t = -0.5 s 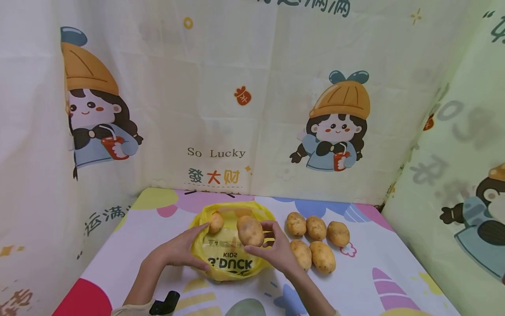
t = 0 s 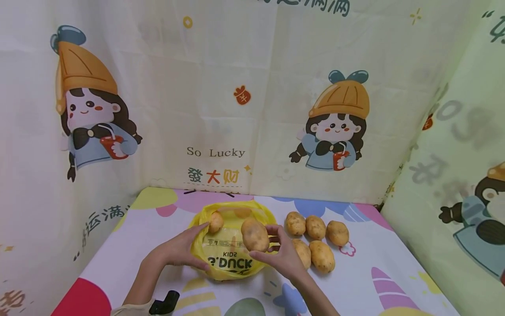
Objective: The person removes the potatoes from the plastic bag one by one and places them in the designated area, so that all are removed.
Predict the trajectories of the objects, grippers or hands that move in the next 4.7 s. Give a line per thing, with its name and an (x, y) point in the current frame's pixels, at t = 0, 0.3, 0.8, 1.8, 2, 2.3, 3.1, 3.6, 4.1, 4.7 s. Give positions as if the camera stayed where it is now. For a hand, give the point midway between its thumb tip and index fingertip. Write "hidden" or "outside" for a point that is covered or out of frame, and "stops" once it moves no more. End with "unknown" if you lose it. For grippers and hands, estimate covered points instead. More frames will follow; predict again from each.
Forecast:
brown oval potato: (255, 235) (261, 238) (268, 239) (293, 235) (297, 235) (303, 235) (321, 239) (332, 241) (342, 246) (348, 253)
right hand: (257, 243) (264, 244) (271, 246) (296, 243) (300, 243) (308, 241) (327, 245) (338, 247) (348, 253) (353, 259)

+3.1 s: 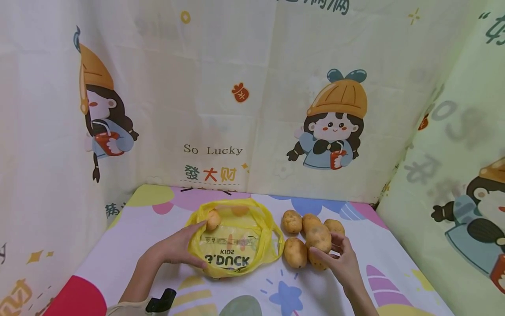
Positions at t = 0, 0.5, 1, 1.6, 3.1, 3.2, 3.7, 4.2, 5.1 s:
brown oval potato: (318, 238) (329, 240) (339, 245) (344, 252) (343, 258) stops
right hand: (323, 243) (334, 245) (344, 251) (349, 257) (349, 261) (350, 260) (343, 247) (328, 237) (293, 229)

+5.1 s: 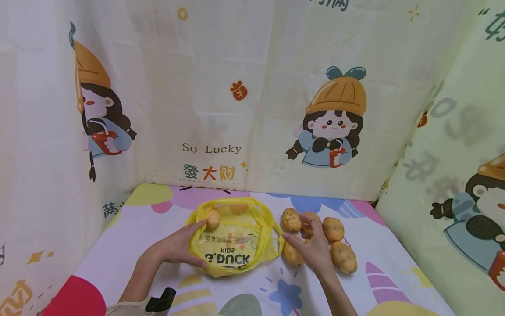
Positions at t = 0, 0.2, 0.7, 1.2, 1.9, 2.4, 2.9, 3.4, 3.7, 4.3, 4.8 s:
right hand: (292, 228) (286, 227) (269, 224) (251, 226) (235, 229) (229, 228) (222, 227) (217, 226) (214, 223) (211, 221) (209, 220)

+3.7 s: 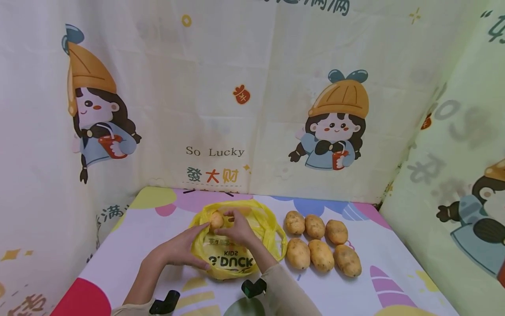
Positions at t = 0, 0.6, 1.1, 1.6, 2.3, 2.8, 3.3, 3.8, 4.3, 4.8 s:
golden oval potato: (216, 221) (217, 221) (217, 220) (218, 221) (219, 224) (222, 227) (229, 226) (232, 223) (238, 223) (249, 222)
right hand: (217, 225) (214, 223) (212, 222) (213, 223) (217, 226) (222, 229) (230, 229) (234, 229) (241, 230) (253, 230)

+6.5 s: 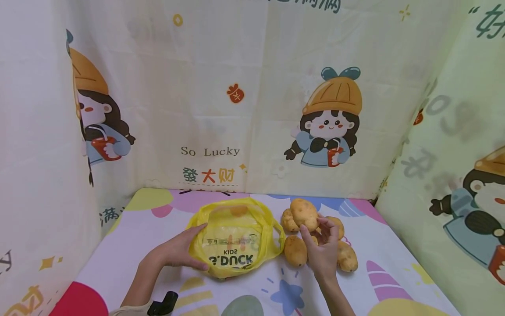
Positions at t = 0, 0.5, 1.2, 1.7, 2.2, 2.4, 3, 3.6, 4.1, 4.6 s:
golden oval potato: (305, 215) (321, 216) (344, 219) (356, 227) (365, 234) (367, 237) (367, 248) (367, 254) stops
right hand: (312, 226) (330, 227) (351, 229) (364, 235) (373, 241) (376, 244) (376, 253) (375, 259) (375, 260) (377, 249)

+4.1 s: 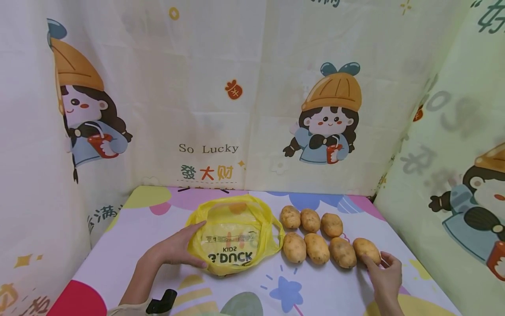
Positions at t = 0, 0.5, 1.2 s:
left hand: (204, 245) (204, 244) (198, 234)
right hand: (374, 257) (376, 246) (331, 235)

